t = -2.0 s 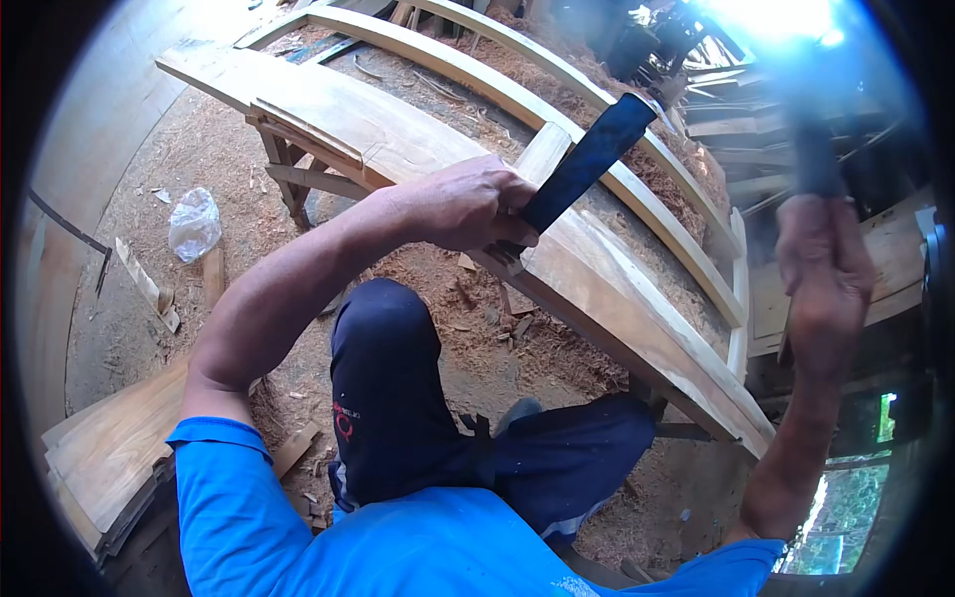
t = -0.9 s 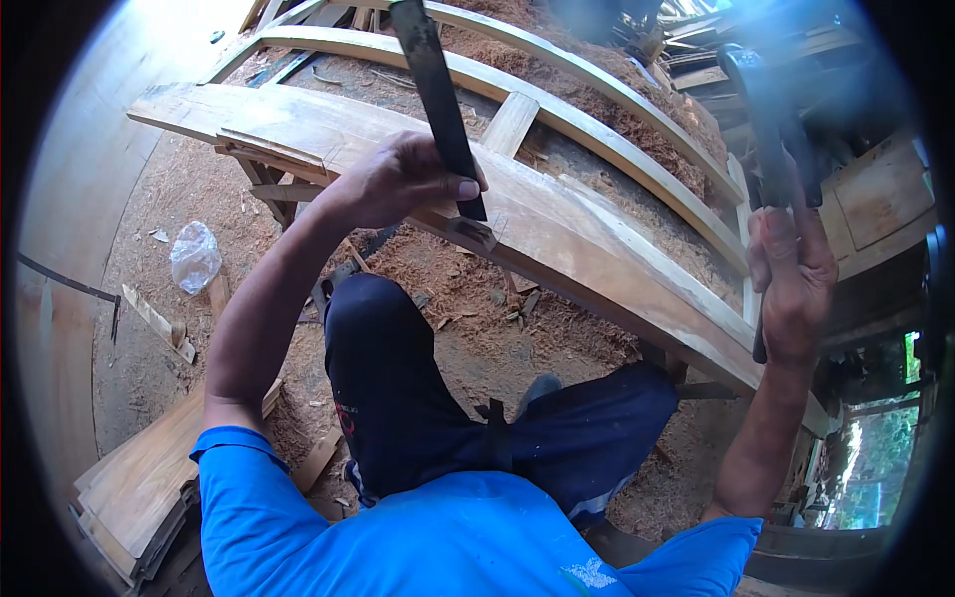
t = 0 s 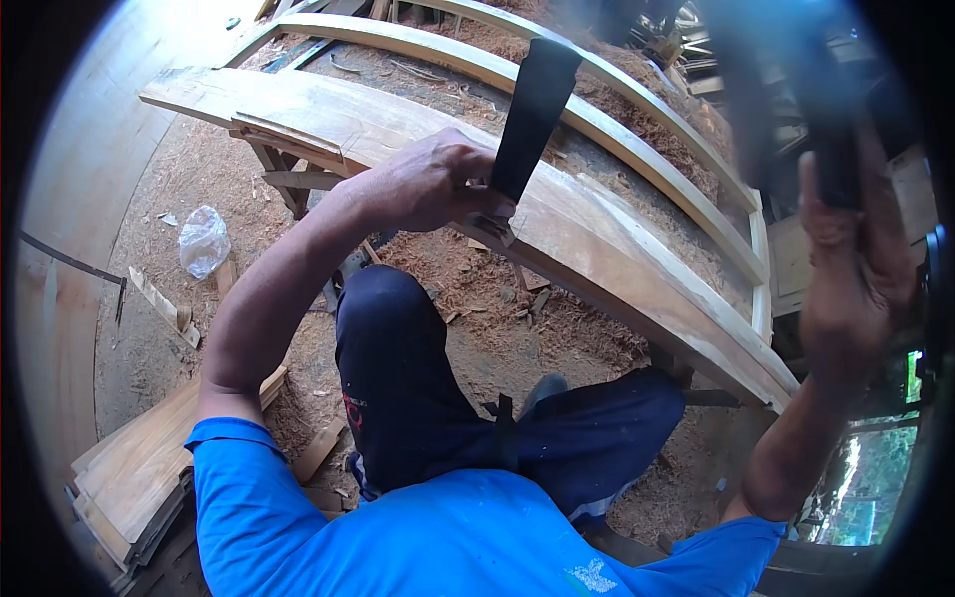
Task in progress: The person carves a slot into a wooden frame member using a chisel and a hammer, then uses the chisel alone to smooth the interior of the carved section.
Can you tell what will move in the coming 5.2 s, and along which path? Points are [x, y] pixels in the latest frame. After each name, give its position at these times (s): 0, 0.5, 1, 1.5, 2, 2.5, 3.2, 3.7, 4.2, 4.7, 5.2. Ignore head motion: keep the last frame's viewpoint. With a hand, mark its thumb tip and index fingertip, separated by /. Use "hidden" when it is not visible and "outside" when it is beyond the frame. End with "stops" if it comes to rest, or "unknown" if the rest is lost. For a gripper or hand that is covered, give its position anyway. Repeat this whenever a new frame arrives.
flat dark steel chisel: [528, 131] [527, 149] [433, 76] [565, 382] [527, 320] [531, 295] [527, 294] [511, 285] [638, 369] [550, 301] [515, 332]
claw hammer: [825, 127] [772, 117] [642, 442] hidden hidden hidden hidden hidden hidden hidden hidden
left hand: [509, 208]/[503, 198] [507, 222]/[504, 207] [454, 146]/[459, 151] [513, 388]/[504, 371] [445, 275]/[467, 114] [507, 276]/[511, 140] [505, 268]/[512, 149] [430, 242]/[502, 134] [509, 289]/[557, 174] [534, 317]/[587, 186] [538, 317]/[587, 187]
right hand: [830, 194]/[833, 127] [768, 175]/[763, 98] [634, 456]/[631, 452] [637, 430]/[690, 391] [538, 367]/[544, 331] [538, 343]/[552, 288] [525, 345]/[545, 287] [539, 349]/[541, 292] [614, 388]/[604, 376] [540, 323]/[516, 298] [547, 319]/[516, 301]

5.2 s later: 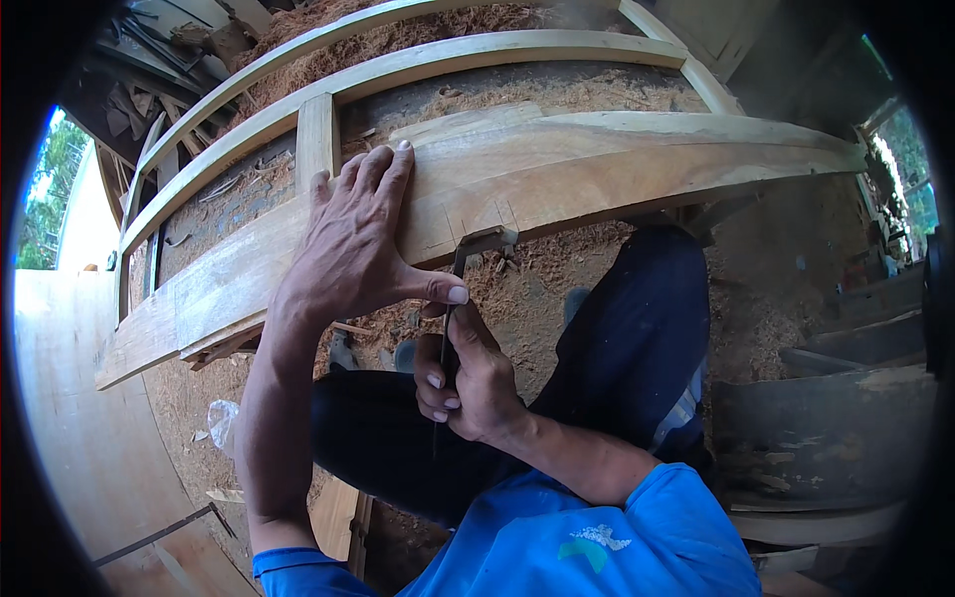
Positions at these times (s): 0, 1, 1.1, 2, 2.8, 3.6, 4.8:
flat dark steel chisel: [446, 343] [434, 359] [440, 351] [530, 235] [517, 251] [612, 172] [240, 431]
left hand: [457, 310]/[396, 149] [465, 299]/[400, 153] [464, 301]/[400, 154] [408, 297]/[360, 144] [404, 284]/[357, 166] [279, 312]/[246, 219] [321, 430]/[294, 406]
right hand: [466, 306]/[425, 314] [465, 301]/[425, 302] [467, 304]/[428, 309] [546, 204]/[504, 194] [518, 214]/[528, 207] [609, 200]/[569, 123] [707, 299]/[689, 301]

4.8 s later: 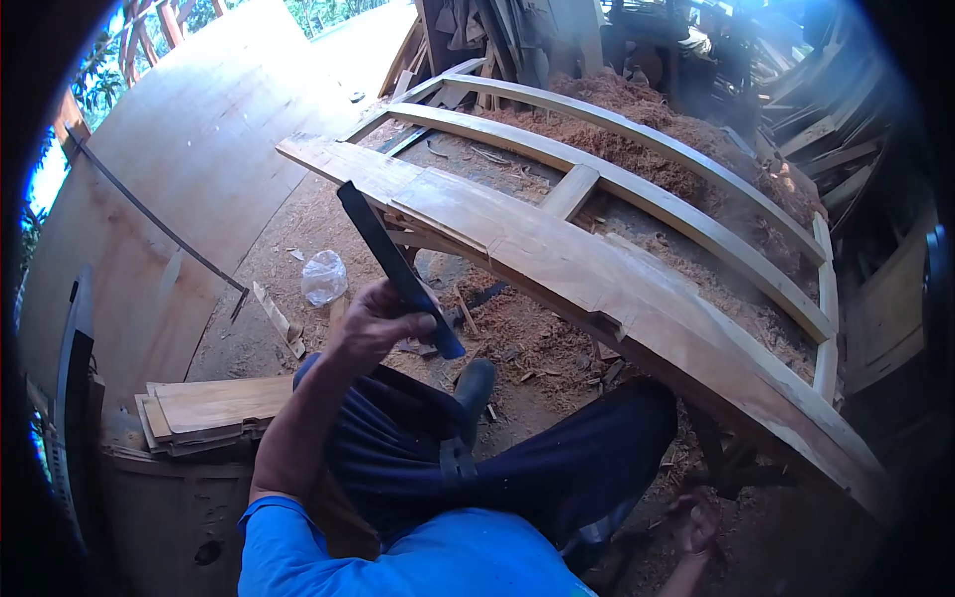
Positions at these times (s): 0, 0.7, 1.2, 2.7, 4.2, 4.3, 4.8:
flat dark steel chisel: [397, 269] [444, 170] [448, 176] [508, 175] [481, 166] [496, 157] [495, 167]
claw hammer: hidden hidden hidden [542, 27] [576, 12] [546, 8] outside
left hand: [433, 318]/[437, 293] [461, 220]/[471, 212] [469, 232]/[475, 225] [483, 230]/[497, 219] [469, 223]/[477, 216] [481, 216]/[490, 210] [475, 224]/[483, 215]
right hand: [691, 516]/[679, 508] [614, 521]/[623, 520] [619, 533]/[630, 531] [534, 62]/[527, 46] [570, 42]/[573, 30] [521, 38]/[512, 19] [487, 65]/[477, 27]

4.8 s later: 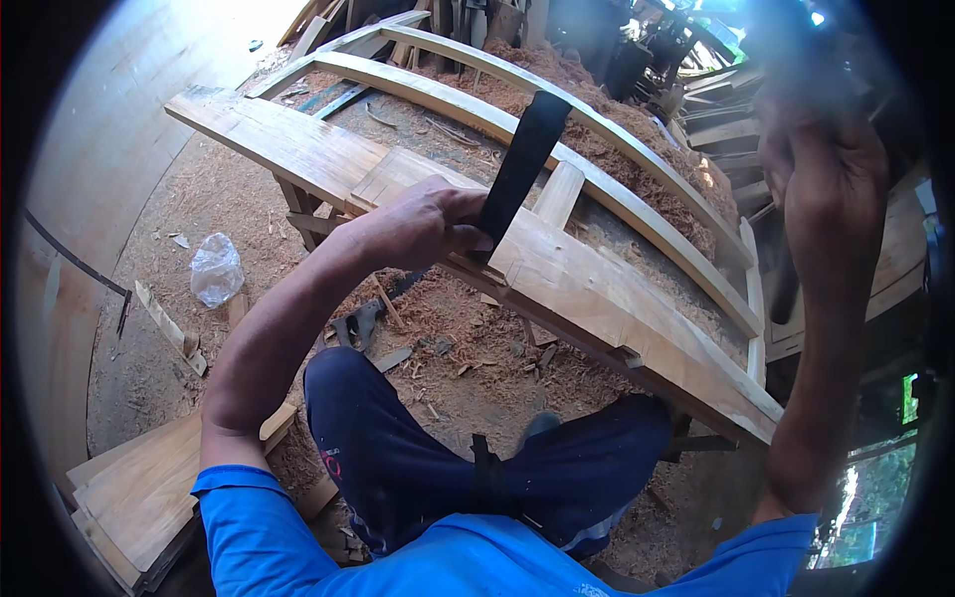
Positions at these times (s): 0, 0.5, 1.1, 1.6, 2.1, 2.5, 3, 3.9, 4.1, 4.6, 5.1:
flat dark steel chisel: [519, 172] [516, 221] [368, 120] [488, 157] [503, 182] [507, 188] [503, 188] [314, 111] [453, 142] [488, 162] [486, 190]
claw hammer: [798, 82] [861, 305] [635, 287] [635, 290] [667, 227] [775, 115] [666, 281] [624, 283] [635, 284] [629, 282] [577, 125]
left hand: [488, 243]/[494, 229] [483, 256]/[490, 245] [395, 183]/[401, 167] [469, 238]/[472, 229] [471, 244]/[485, 233] [477, 248]/[481, 239] [480, 245]/[486, 235] [344, 131]/[355, 127] [460, 224]/[465, 211] [468, 231]/[470, 219] [466, 237]/[477, 222]
right hand: [704, 117]/[691, 46] [877, 320]/[840, 290] [624, 304]/[624, 287] [626, 306]/[627, 293] [677, 252]/[682, 213] [709, 151]/[698, 49] [673, 269]/[663, 235] [630, 265]/[619, 240] [641, 269]/[631, 243] [634, 270]/[630, 242] [657, 139]/[637, 67]

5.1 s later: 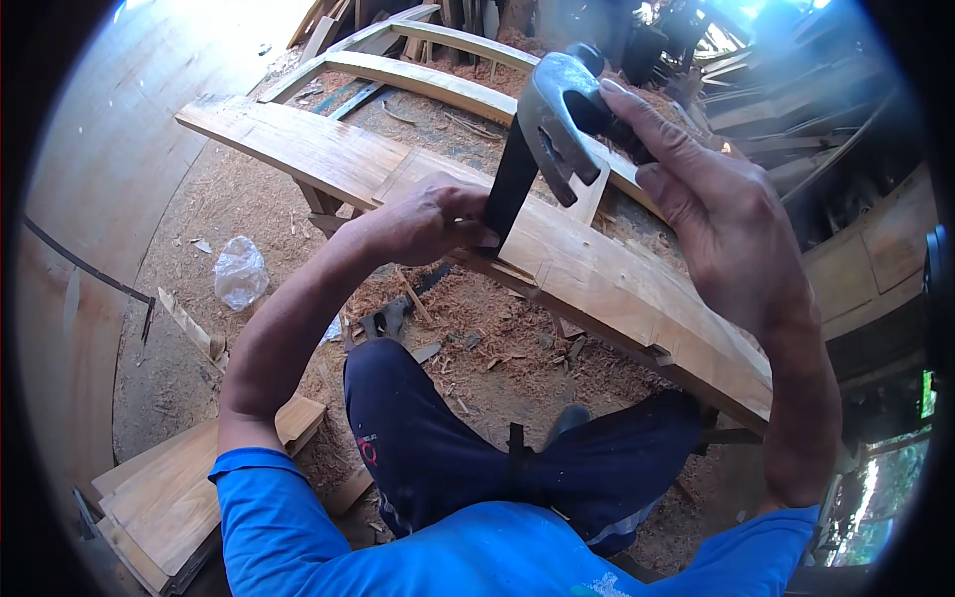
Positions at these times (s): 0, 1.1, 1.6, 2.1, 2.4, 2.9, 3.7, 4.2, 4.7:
flat dark steel chisel: [509, 187] [294, 114] [478, 146] [500, 154] [495, 184] [530, 205] [400, 178] [392, 179] [477, 114]
claw hammer: [604, 122] [633, 262] [636, 264] [649, 231] [586, 99] [716, 173] [630, 249] stops
left hand: [491, 235]/[501, 219] [322, 135]/[341, 125] [476, 225]/[481, 213] [480, 228]/[483, 217] [478, 230]/[482, 217] [489, 242]/[492, 236] [437, 228]/[447, 213] [435, 226]/[439, 219] [460, 189]/[466, 178]
right hand: [689, 136]/[664, 59] [644, 242]/[632, 214] [644, 245]/[633, 217] [647, 225]/[642, 188] [652, 159]/[611, 97] [733, 177]/[694, 145] [649, 220]/[634, 193] [652, 224]/[633, 197] [615, 240]/[628, 203]

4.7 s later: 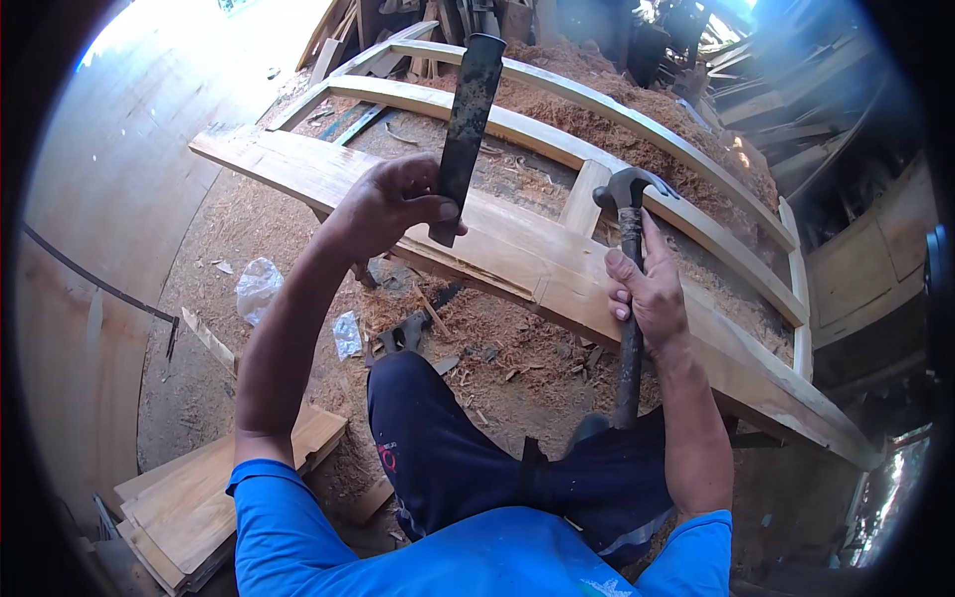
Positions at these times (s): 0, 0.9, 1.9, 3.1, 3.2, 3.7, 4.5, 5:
flat dark steel chisel: [466, 137] [492, 195] [487, 181] [430, 176] [392, 189] [448, 145] [462, 144] [449, 156]
claw hammer: [631, 266] [651, 234] [539, 53] [642, 269] [645, 274] [650, 274] [674, 171] [497, 108]
left hand: [455, 212]/[461, 200] [463, 253]/[465, 242] [469, 243]/[474, 235] [398, 151]/[452, 182] [342, 144]/[386, 163] [435, 97]/[474, 136] [464, 150]/[473, 176] [459, 153]/[474, 178]
right hand: [613, 251]/[629, 211] [640, 246]/[653, 204] [580, 118]/[537, 34] [640, 251]/[630, 233] [643, 249]/[633, 229] [652, 249]/[642, 249] [676, 185]/[672, 138] [543, 149]/[511, 66]

